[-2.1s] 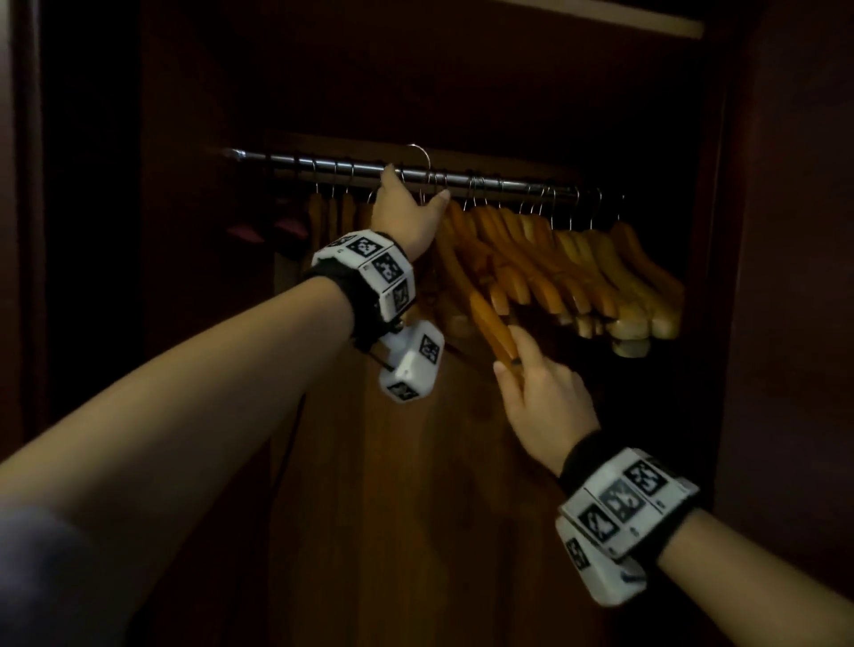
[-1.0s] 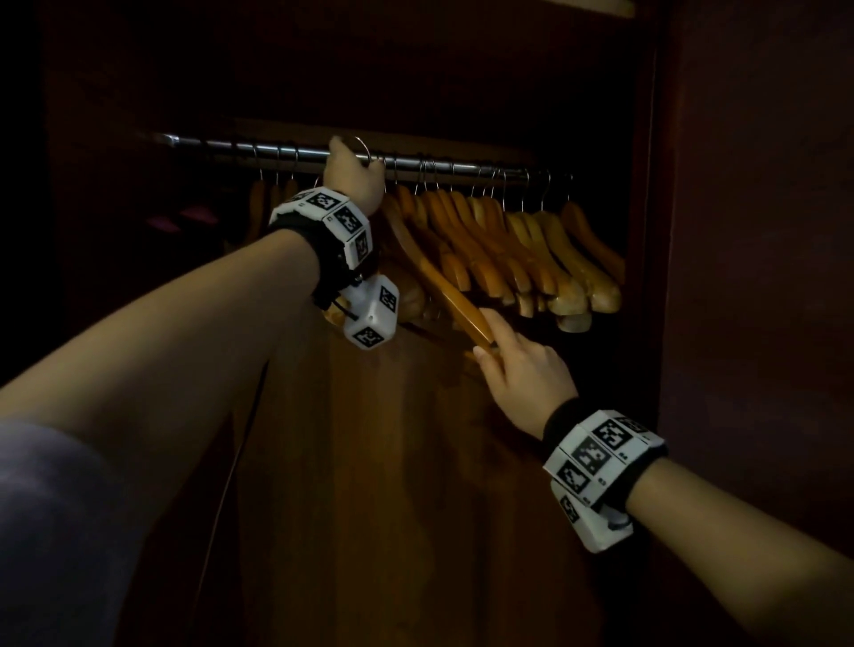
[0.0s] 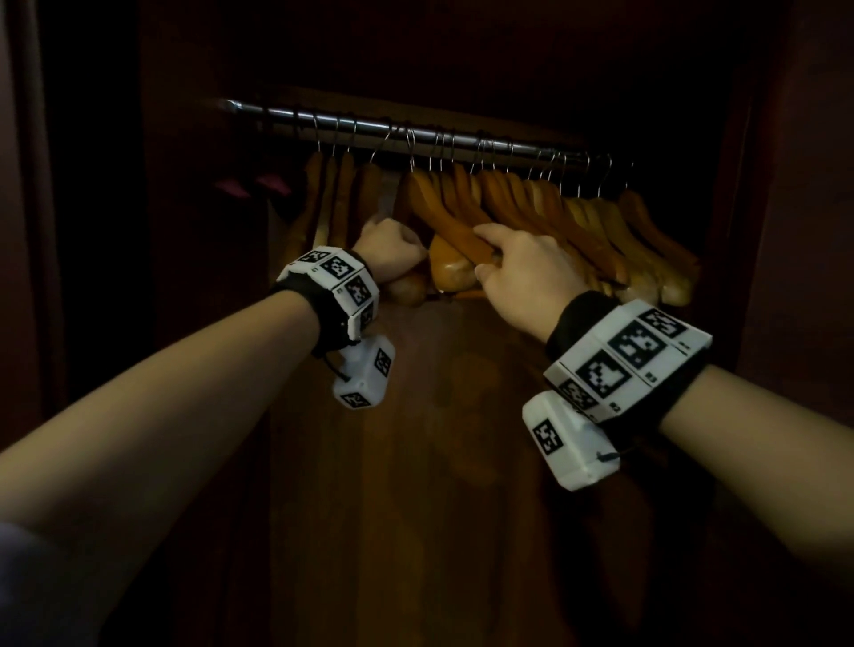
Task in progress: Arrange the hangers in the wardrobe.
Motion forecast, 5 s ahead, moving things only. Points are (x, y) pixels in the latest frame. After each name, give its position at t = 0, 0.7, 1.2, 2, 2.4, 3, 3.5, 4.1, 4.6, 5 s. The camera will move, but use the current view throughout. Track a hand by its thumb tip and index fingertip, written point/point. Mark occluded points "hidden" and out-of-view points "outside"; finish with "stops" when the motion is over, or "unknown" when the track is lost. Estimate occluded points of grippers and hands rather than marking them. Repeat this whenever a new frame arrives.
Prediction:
slim orange wooden hanger: (443, 221) (418, 185) (408, 193) (405, 217) (399, 216) (396, 212) (394, 211) (412, 215) (406, 201) (404, 206)
broad-shouldered wooden hanger: (451, 256) hidden hidden (426, 207) (431, 206) (446, 203) (471, 206) (455, 217) (462, 220) (457, 211)
left hand: (424, 251)/(430, 265) (410, 262)/(396, 276) (410, 260)/(400, 267) (408, 263)/(409, 208) (403, 262)/(403, 209) (397, 262)/(400, 206) (401, 261)/(403, 207) (411, 247)/(426, 214) (449, 247)/(430, 229) (440, 250)/(416, 228)
right hand: (481, 257)/(475, 214) (427, 214)/(429, 180) (411, 216)/(413, 212) (438, 243)/(438, 230) (431, 274)/(450, 229) (461, 249)/(474, 227) (494, 251)/(509, 225) (457, 270)/(479, 237) (470, 294)/(485, 238) (452, 267)/(479, 229)

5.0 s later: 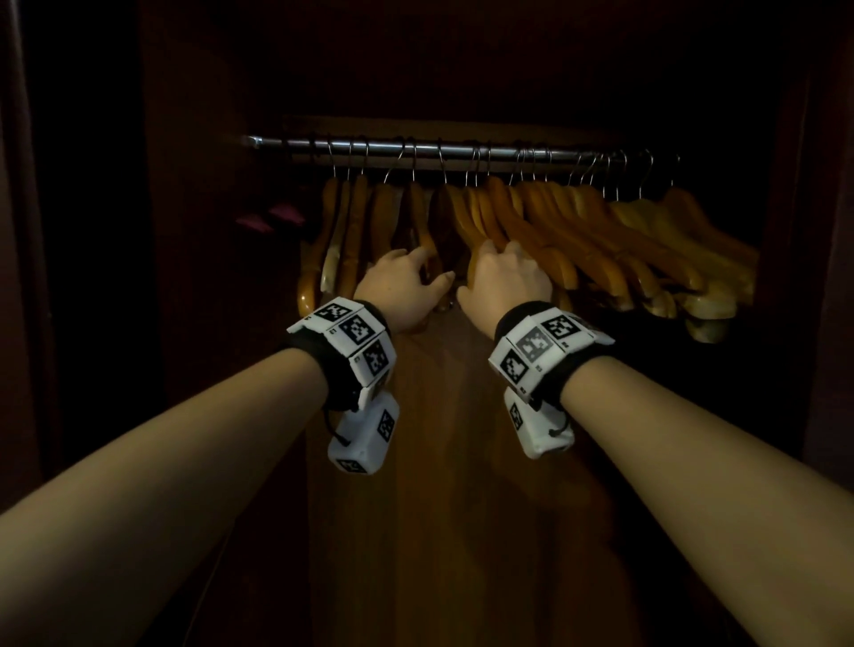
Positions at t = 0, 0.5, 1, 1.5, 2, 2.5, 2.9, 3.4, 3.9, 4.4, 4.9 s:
broad-shouldered wooden hanger: (467, 227) (459, 237) (454, 234) (442, 222) (436, 218) (431, 215) (430, 214) (439, 212) (449, 216) stops
thin yellow wooden hanger: hidden (479, 229) (488, 238) (479, 237) (467, 233) (461, 223) (461, 230) (466, 230) (466, 222) (470, 237) (491, 244)
wooden hanger with clips: hidden hidden (487, 225) (487, 225) (487, 225) (487, 225) (487, 225) (487, 225) (493, 234) (501, 236) (539, 236)
reddish wooden hanger with clips: hidden hidden (520, 234) (520, 234) (520, 234) (520, 234) (520, 234) (520, 234) (520, 234) (530, 232) (571, 229)
left hand: (449, 269)/(426, 247) (442, 272)/(456, 225) (479, 250)/(464, 257) (461, 247)/(452, 251) (458, 250)/(449, 258) (454, 250)/(448, 257) (448, 250)/(445, 256) (463, 253)/(455, 247) (473, 257)/(490, 266) (462, 247)/(482, 248) (468, 248)/(485, 249)
right hand: (460, 286)/(491, 245) (459, 325)/(474, 247) (501, 279)/(511, 254) (491, 308)/(504, 271) (476, 296)/(484, 254) (480, 267)/(472, 240) (474, 271)/(474, 253) (487, 279)/(480, 253) (504, 275)/(511, 247) (515, 263)/(522, 271) (563, 264)/(573, 272)

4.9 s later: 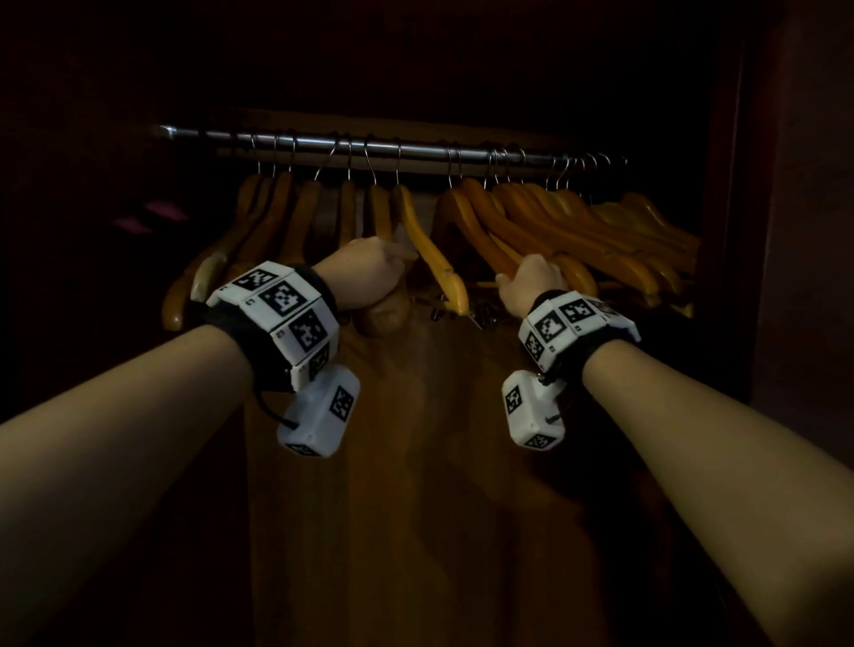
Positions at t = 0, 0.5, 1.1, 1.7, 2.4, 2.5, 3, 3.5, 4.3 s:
broad-shouldered wooden hanger: (382, 220) (386, 218) (381, 219) (387, 220) (379, 208) (383, 210) (405, 220) stops
thin yellow wooden hanger: (426, 248) (415, 245) (405, 238) (410, 238) (397, 208) (401, 210) (418, 219) stops
wooden hanger with clips: (480, 240) (477, 241) (437, 241) (439, 241) (435, 241) (436, 242) (439, 237) (439, 225) (432, 217)
reddish wooden hanger with clips: (514, 233) (513, 239) (501, 242) (501, 242) (501, 242) (501, 242) (501, 242) (487, 222) (468, 226)
left hand: (398, 252)/(420, 254) (406, 257)/(440, 243) (399, 256)/(429, 254) (404, 257)/(430, 256) (418, 258)/(426, 264) (422, 265)/(437, 256) (424, 265)/(441, 268) (457, 262)/(437, 286) (459, 287)/(439, 253)
right hand: (505, 271)/(517, 279) (489, 274)/(503, 279) (457, 281)/(464, 280) (464, 280)/(465, 281) (451, 286)/(449, 299) (455, 284)/(454, 298) (460, 270)/(452, 282) (494, 263)/(508, 239) (478, 264)/(486, 249)

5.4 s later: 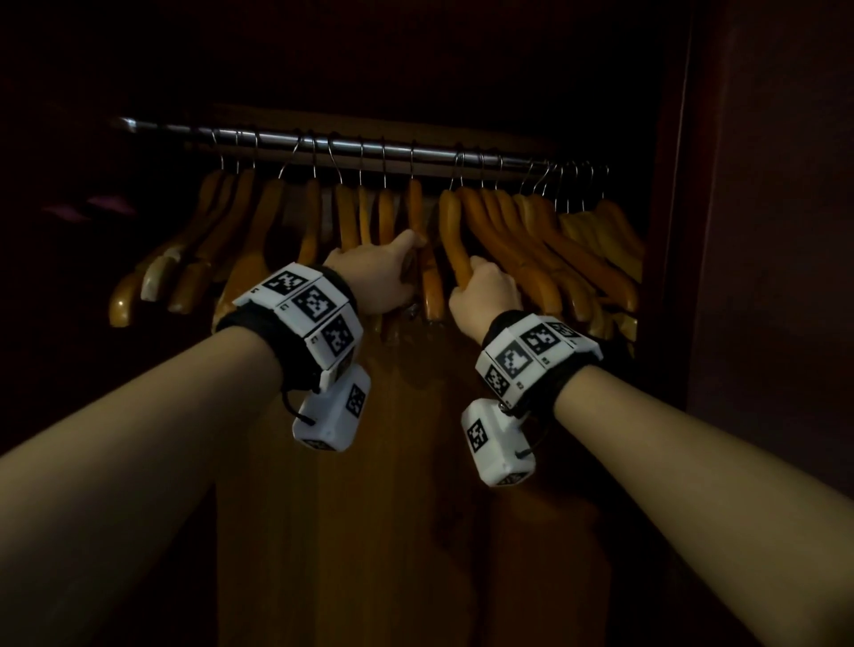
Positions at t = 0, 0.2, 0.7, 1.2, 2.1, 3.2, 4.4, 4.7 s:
reddish wooden hanger with clips: (423, 247) (425, 248) (422, 239) (419, 209) stops
orange-brown wooden hanger: (507, 251) (507, 251) (507, 251) (502, 232) (504, 226) (508, 205) (493, 225) (490, 231)
left hand: (413, 286)/(423, 238) (413, 289)/(422, 239) (433, 239)/(421, 238) (490, 279)/(432, 229) (454, 272)/(459, 279) (453, 267)/(467, 256) (443, 265)/(456, 265) (444, 265)/(458, 266)
right hand: (461, 284)/(461, 276) (456, 286)/(456, 269) (461, 243)/(458, 262) (508, 284)/(532, 240) (522, 263)/(521, 248) (542, 231)/(527, 219) (514, 266)/(516, 245) (507, 276)/(509, 245)

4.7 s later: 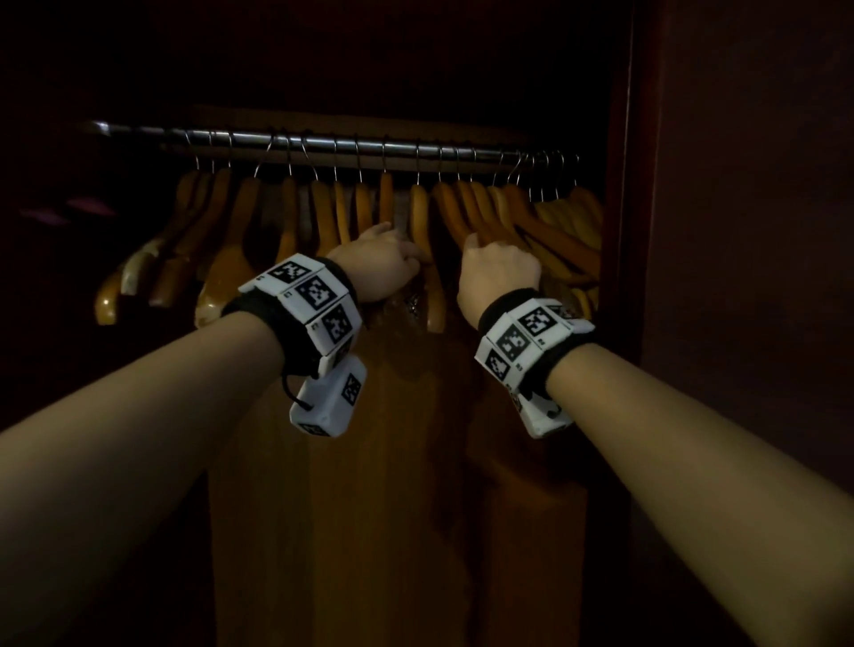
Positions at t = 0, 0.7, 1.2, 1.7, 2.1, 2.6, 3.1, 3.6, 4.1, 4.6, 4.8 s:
honey-coloured wooden hanger: (424, 247) (422, 208) (416, 206) (416, 209) (414, 208) stops
orange-brown wooden hanger: (455, 220) (448, 212) (438, 210) (437, 212) (434, 210) (435, 209) (426, 214) stops
orange wooden hanger: (474, 213) (484, 231) (469, 235) (459, 234) (453, 224) (454, 218) (450, 197) (436, 211) stops
brown wooden hanger: hidden (501, 227) (485, 225) (489, 230) (489, 225) (490, 226) (470, 197) (466, 209) stops
pale wooden hanger: hidden hidden (500, 214) (500, 214) (500, 214) (500, 214) (499, 226) (479, 214) (467, 211) stops
dark reddish wooden hanger: (547, 235) (547, 235) (547, 235) (547, 235) (547, 235) (547, 235) (510, 218) (476, 229) (459, 234) (471, 211) (470, 218)
left hand: (415, 256)/(430, 257) (458, 250)/(476, 237) (468, 242)/(446, 257) (463, 241)/(465, 236) (471, 246)/(458, 239) (473, 250)/(467, 225) (496, 237)/(484, 254) (499, 255)/(516, 254) (519, 260)/(514, 265) (514, 266)/(505, 272) (510, 265)/(504, 269)
right hand: (476, 265)/(478, 234) (467, 273)/(470, 258) (488, 256)/(493, 242) (506, 269)/(507, 248) (510, 267)/(513, 237) (510, 277)/(514, 238) (534, 254)/(542, 224) (531, 272)/(536, 251) (520, 266)/(538, 272) (536, 235)/(555, 232) (532, 250)/(556, 235)

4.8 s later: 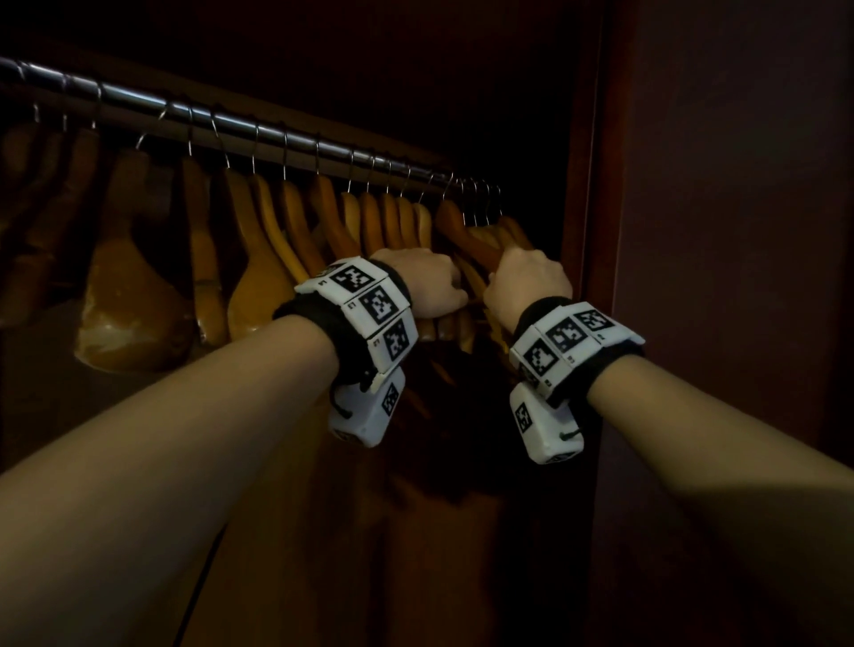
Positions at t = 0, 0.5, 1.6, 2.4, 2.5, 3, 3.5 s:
dark reddish wooden hanger: (468, 241) (461, 253) (461, 235) (442, 236) (443, 236) (440, 239) (440, 244)
wide pale wooden hanger: hidden (479, 249) (478, 266) (472, 271) (474, 270) (474, 270) (477, 260)
left hand: (467, 290)/(454, 292) (461, 291)/(452, 287) (492, 292)/(457, 275) (459, 289)/(443, 296) (460, 290)/(444, 294) (460, 290)/(445, 292) (455, 288)/(445, 282)
right hand: (488, 276)/(506, 262) (481, 302)/(491, 276) (487, 337)/(489, 310) (443, 336)/(457, 332) (441, 336)/(461, 315) (448, 334)/(489, 298) (480, 304)/(496, 291)

